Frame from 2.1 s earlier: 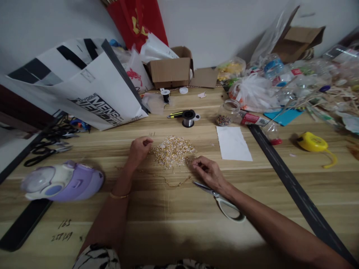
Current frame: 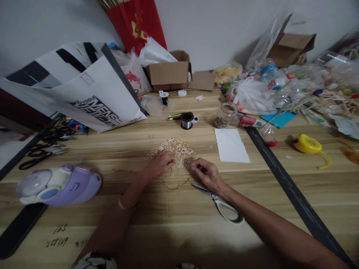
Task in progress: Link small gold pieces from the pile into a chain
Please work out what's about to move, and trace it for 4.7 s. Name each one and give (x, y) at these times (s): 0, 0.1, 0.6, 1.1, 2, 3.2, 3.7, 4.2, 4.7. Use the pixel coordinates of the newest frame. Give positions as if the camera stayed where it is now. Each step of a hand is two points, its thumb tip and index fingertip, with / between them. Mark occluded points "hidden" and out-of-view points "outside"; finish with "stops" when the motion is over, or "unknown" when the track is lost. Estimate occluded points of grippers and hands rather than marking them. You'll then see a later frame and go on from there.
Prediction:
left hand: (174, 163)/(173, 167) (174, 162)/(172, 166) (174, 159)/(174, 162) (182, 167)/(184, 168) (178, 163)/(185, 161) (177, 163)/(183, 163) (185, 162)/(185, 162) stops
right hand: (193, 168)/(192, 169) (193, 168)/(192, 170) (194, 167)/(193, 169) (194, 165)/(194, 167) (195, 163)/(196, 165) stops

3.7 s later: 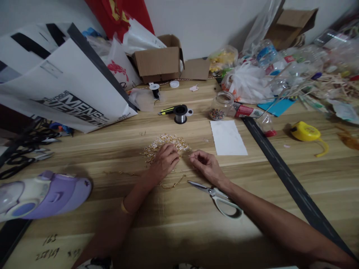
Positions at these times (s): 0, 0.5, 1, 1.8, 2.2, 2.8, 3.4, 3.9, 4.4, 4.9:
right hand: (191, 160)/(191, 162) (191, 159)/(192, 161) (190, 159)/(191, 162) (190, 160)/(191, 162) (190, 161)/(190, 163) (189, 167)/(189, 168) stops

